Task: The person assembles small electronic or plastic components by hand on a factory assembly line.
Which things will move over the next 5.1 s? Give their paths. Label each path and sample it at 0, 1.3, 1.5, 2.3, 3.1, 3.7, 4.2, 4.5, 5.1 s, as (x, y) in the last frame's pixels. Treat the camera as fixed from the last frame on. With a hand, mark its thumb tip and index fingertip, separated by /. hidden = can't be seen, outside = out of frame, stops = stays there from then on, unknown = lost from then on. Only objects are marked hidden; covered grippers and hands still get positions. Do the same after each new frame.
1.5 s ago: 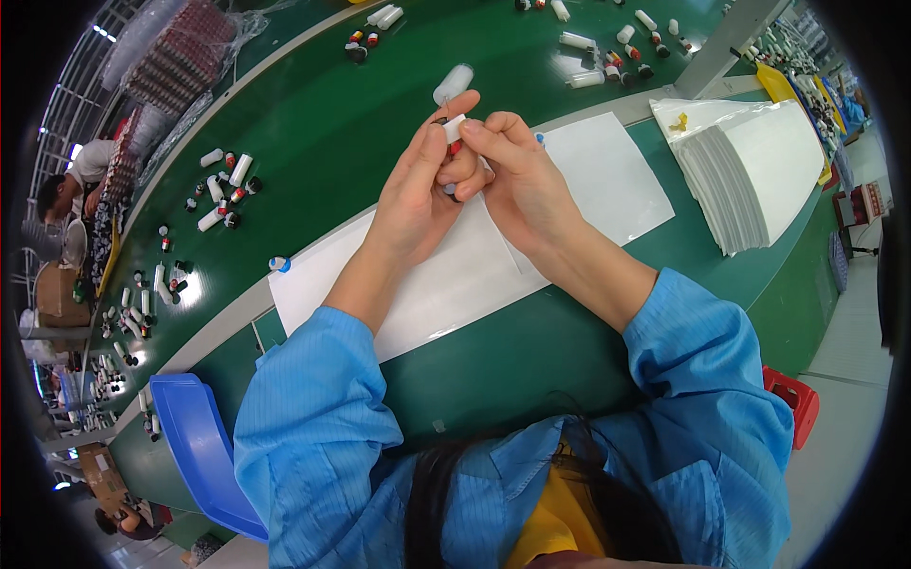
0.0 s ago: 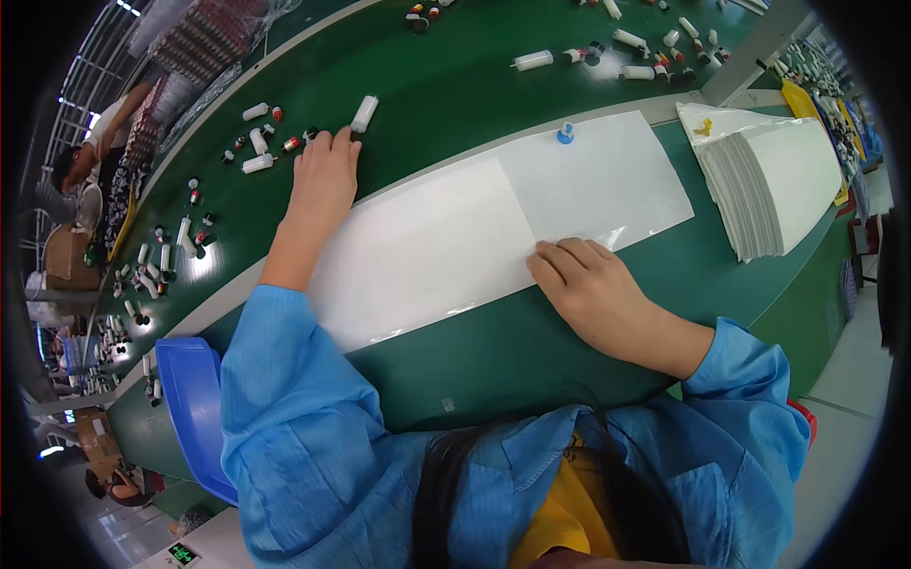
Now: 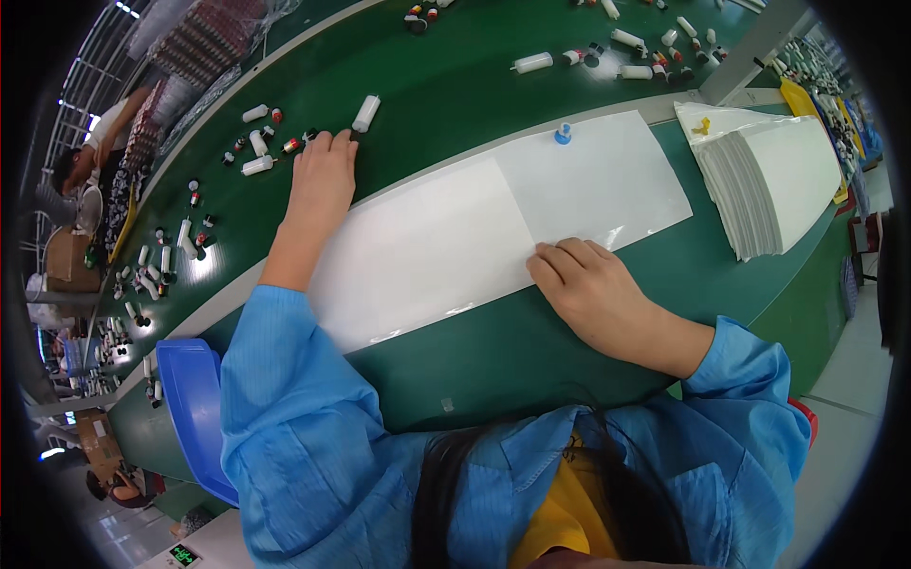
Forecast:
wired component with white cylinder: (350, 135) (465, 143) (458, 161) (487, 52) stops
wired component with white cylinder: (286, 149) (286, 149) (286, 149) (286, 149) (286, 149) (311, 124) (348, 133) (384, 137) (402, 136)
small blue and white magnet: (298, 243) (298, 243) (298, 243) (286, 250) (321, 229) (303, 237) stops
left hand: (351, 150)/(342, 136) (453, 117)/(502, 117) (452, 122)/(526, 146) (286, 260)/(279, 248) (321, 233)/(315, 229) (328, 111)/(314, 123) (346, 142)/(346, 125) (379, 125)/(403, 124) (398, 132)/(422, 119)
right hand: (554, 285)/(544, 265) (494, 127)/(503, 124) (491, 140)/(495, 111) (519, 121)/(539, 118) (524, 151)/(542, 145) (508, 156)/(498, 143) (502, 172)/(479, 161) (502, 164)/(471, 151) (495, 171)/(479, 159)

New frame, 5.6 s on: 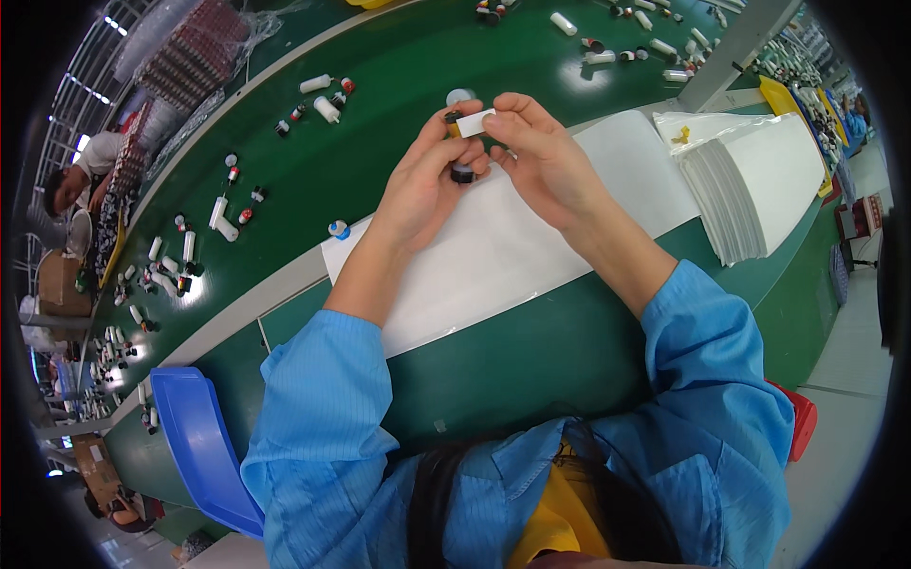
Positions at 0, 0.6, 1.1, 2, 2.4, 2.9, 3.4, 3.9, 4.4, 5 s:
wired component with white cylinder: (458, 132) (486, 136) (683, 78) stops
wired component with white cylinder: (303, 111) (303, 111) (321, 94) (419, 128) (495, 131) (697, 92) (721, 60) (672, 100) (649, 48) (687, 78)
wired component with white cylinder: (245, 216) (245, 216) (245, 216) (245, 216) (245, 216) (245, 216) (245, 216) (245, 216) (445, 61) (547, 107)
small white label: hidden hidden hidden (549, 123) (633, 117) (726, 93) (745, 58) (695, 95) hidden hidden
left hand: (465, 139)/(480, 109) (449, 117)/(507, 146) (317, 98)/(315, 87) (414, 128)/(426, 130) (515, 136)/(498, 148) (708, 91)/(707, 88) (749, 57)/(741, 52) (685, 83)/(702, 93) (450, 74)/(444, 60) (526, 114)/(517, 105)
right hand: (498, 115)/(500, 104) (489, 119)/(490, 91) (556, 126)/(552, 92) (560, 127)/(568, 103) (648, 114)/(648, 105) (735, 98)/(732, 94) (758, 64)/(752, 67) (705, 94)/(698, 94) (656, 53)/(652, 25) (682, 163)/(669, 152)

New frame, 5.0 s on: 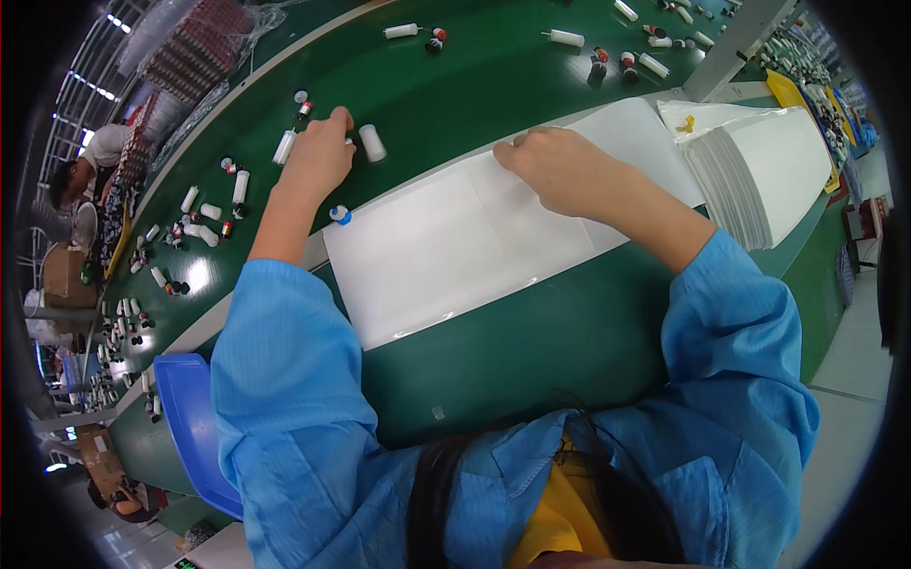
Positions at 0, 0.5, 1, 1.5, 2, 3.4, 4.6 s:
wired component with white cylinder: (343, 141) (431, 107) (590, 68) (632, 37) (671, 44) (611, 56) (611, 56)
wired component with white cylinder: (303, 112) (303, 112) (303, 112) (303, 112) (303, 112) (304, 185) (499, 92)
small white label: hidden hidden (602, 79) (600, 57) (606, 65) hidden hidden
left hand: (348, 146)/(345, 136) (425, 113)/(429, 117) (548, 82)/(562, 82) (597, 69)/(602, 52) (599, 56)/(631, 67) (269, 209)/(266, 185) (534, 52)/(556, 49)
right hand: (542, 170)/(520, 158) (549, 132)/(548, 119) (620, 76)/(628, 74) (613, 56)/(620, 63) (626, 66)/(620, 62) (521, 227)/(501, 210) (598, 48)/(611, 51)

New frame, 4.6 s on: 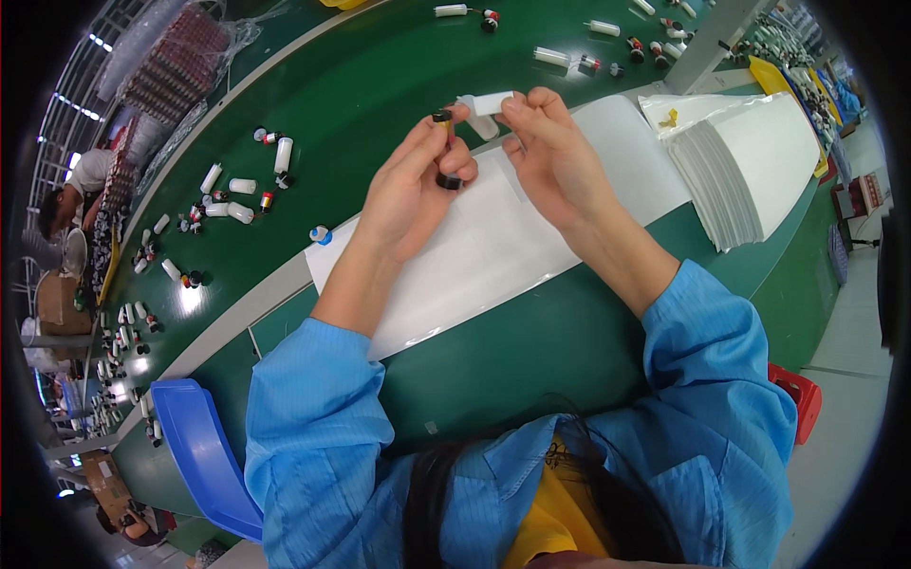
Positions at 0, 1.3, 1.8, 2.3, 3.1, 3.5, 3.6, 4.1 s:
wired component with white cylinder: (446, 132) (210, 334) (336, 165) (239, 277) (239, 277) (239, 277) (239, 277) hidden
wired component with white cylinder: (272, 139) (272, 139) (189, 222) (176, 321) (159, 338) (174, 348) (162, 356) (202, 279)
wired component with white cylinder: (265, 202) (265, 202) (265, 202) (265, 202) (265, 202) (265, 202) (265, 202) (178, 292)
small white label: (492, 104) (249, 302) hidden hidden hidden hidden hidden hidden
small white label: hidden hidden hidden hidden (181, 312) (197, 322) (184, 328) hidden
left hand: (436, 125)/(465, 113) (232, 302)/(277, 297) (190, 218)/(195, 202) (185, 298)/(197, 294) (186, 319)/(191, 295) (185, 324)/(205, 311) (172, 322)/(193, 325) (180, 294)/(178, 285)
right hand: (509, 108)/(531, 103) (244, 317)/(236, 259) (364, 150)/(358, 111) (278, 366)/(264, 360) (181, 314)/(194, 305) (199, 326)/(211, 319) (183, 331)/(193, 314) (237, 266)/(222, 231)

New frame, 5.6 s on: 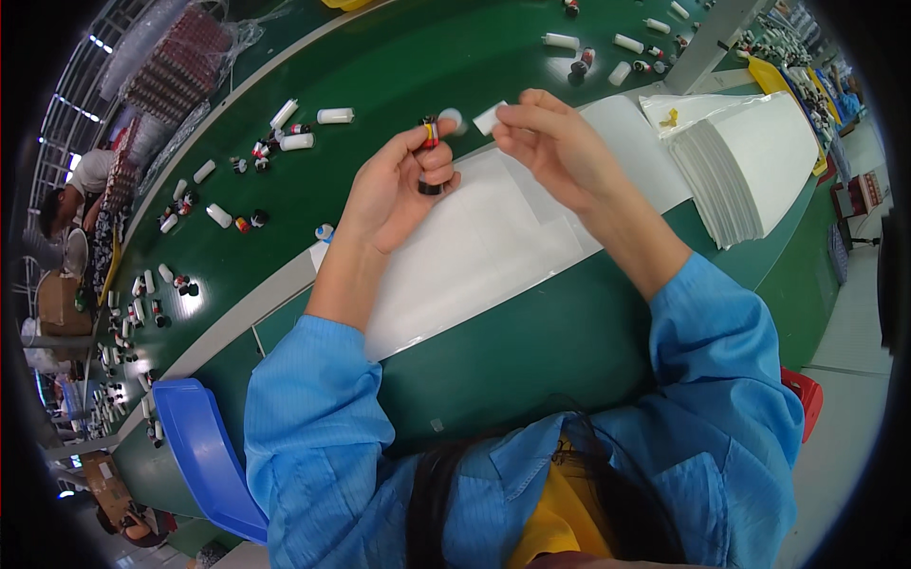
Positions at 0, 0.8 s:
wired component with white cylinder: (431, 141) (459, 135)
small white label: (490, 118) (466, 120)
left hand: (423, 129)/(452, 127) (450, 112)/(495, 106)
right hand: (516, 107)/(527, 98) (483, 113)/(489, 109)

